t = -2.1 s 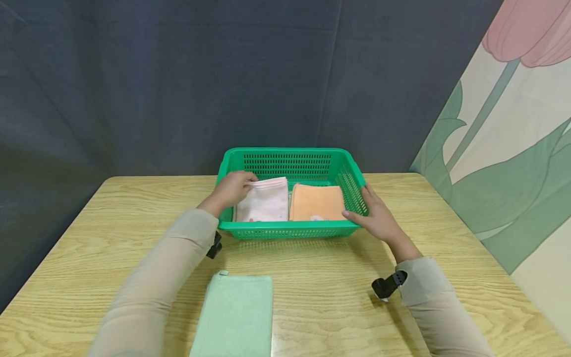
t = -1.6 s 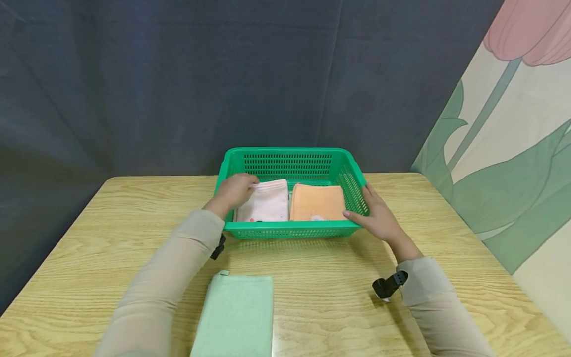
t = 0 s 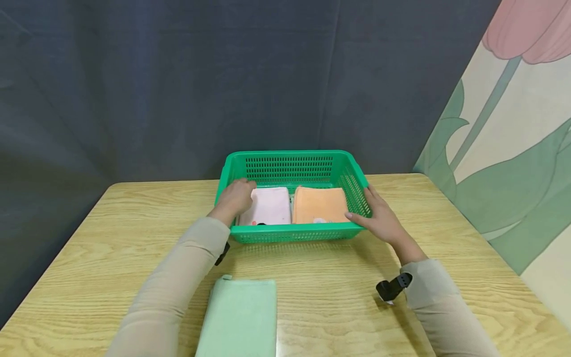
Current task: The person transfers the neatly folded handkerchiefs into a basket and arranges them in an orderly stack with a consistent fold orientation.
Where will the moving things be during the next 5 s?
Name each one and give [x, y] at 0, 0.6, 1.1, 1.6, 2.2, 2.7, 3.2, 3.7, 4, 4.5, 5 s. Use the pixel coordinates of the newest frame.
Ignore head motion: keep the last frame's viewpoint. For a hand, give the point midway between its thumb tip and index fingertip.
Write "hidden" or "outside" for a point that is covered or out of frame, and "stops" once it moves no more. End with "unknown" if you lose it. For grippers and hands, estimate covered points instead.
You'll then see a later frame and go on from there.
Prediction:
left hand: [260, 191] [267, 190] [266, 191] [264, 197] [258, 202] [254, 211] [250, 225] [249, 240] [247, 248] [244, 263] [242, 272]

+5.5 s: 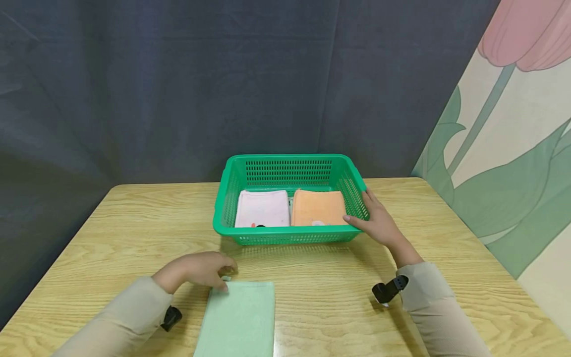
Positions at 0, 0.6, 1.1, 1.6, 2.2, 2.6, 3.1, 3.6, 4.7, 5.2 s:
folded light green handkerchief: [238, 322] [238, 322] [238, 322] [238, 323] [237, 323] [237, 322] [238, 322] [239, 318] [247, 293] [252, 279]
left hand: [239, 282] [240, 286] [238, 289] [238, 289] [237, 290] [235, 290] [238, 288] [241, 282] [244, 262] [247, 255]

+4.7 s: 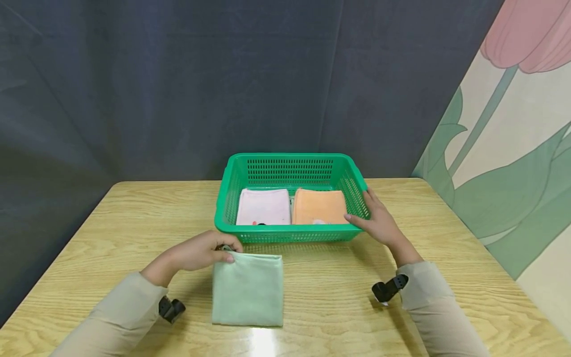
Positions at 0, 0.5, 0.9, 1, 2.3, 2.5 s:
folded light green handkerchief: [248, 290] [253, 276] [255, 270] [255, 267] [260, 239] hidden
left hand: [246, 260] [248, 252] [249, 244] [249, 242] [251, 213] unknown

